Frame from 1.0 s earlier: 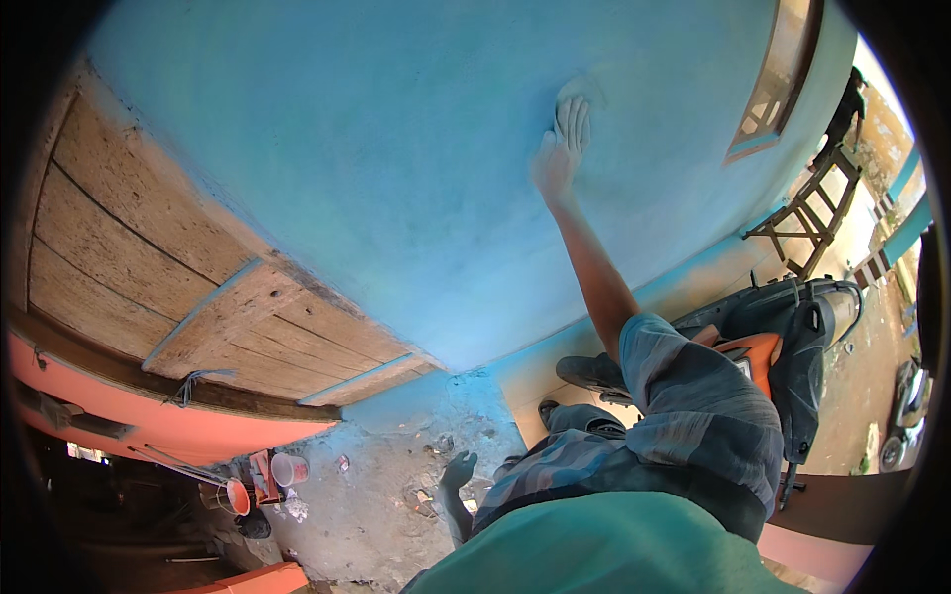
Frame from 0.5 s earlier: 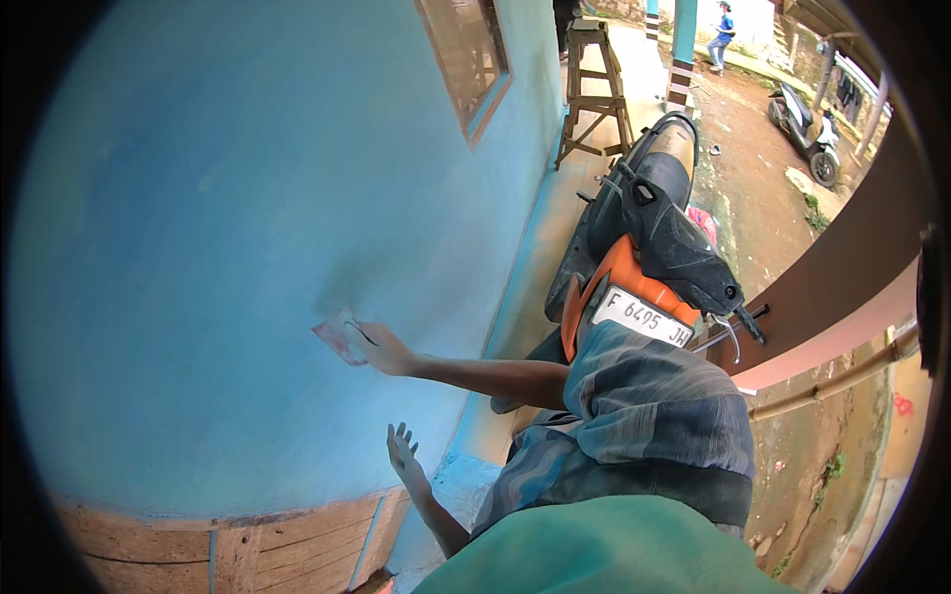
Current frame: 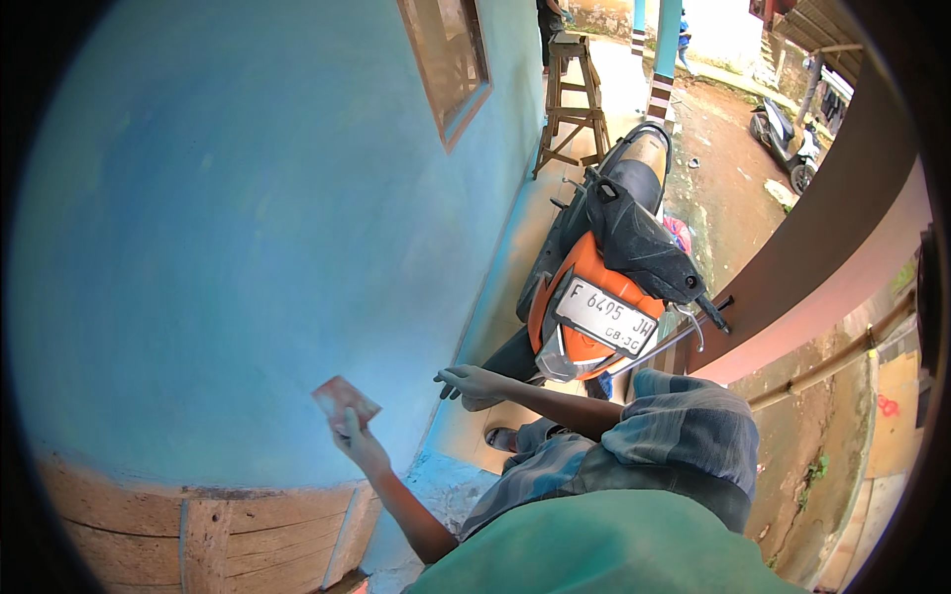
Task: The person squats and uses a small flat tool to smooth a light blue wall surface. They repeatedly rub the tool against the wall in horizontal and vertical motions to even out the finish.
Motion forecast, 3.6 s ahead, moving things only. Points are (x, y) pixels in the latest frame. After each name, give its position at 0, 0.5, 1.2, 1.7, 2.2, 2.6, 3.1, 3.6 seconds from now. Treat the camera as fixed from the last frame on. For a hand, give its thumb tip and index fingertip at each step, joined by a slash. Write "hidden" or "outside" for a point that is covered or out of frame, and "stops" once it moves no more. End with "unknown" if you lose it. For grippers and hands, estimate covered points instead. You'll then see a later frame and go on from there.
small sandpaper sheet: (345, 401) (172, 370) (163, 393) (181, 355) (191, 353) (186, 372) (171, 388) (174, 377)
left hand: (349, 407)/(342, 402) (197, 369)/(171, 359) (186, 384)/(157, 372) (195, 346)/(166, 351) (212, 346)/(182, 344) (215, 380)/(176, 375) (189, 397)/(154, 394) (195, 398)/(162, 382)
right hand: (439, 368)/(438, 382) (656, 296)/(648, 287) (825, 275)/(850, 277) (700, 340)/(695, 335) (830, 320)/(816, 294) (725, 274)/(701, 276) (613, 303)/(598, 314) (503, 372)/(493, 374)

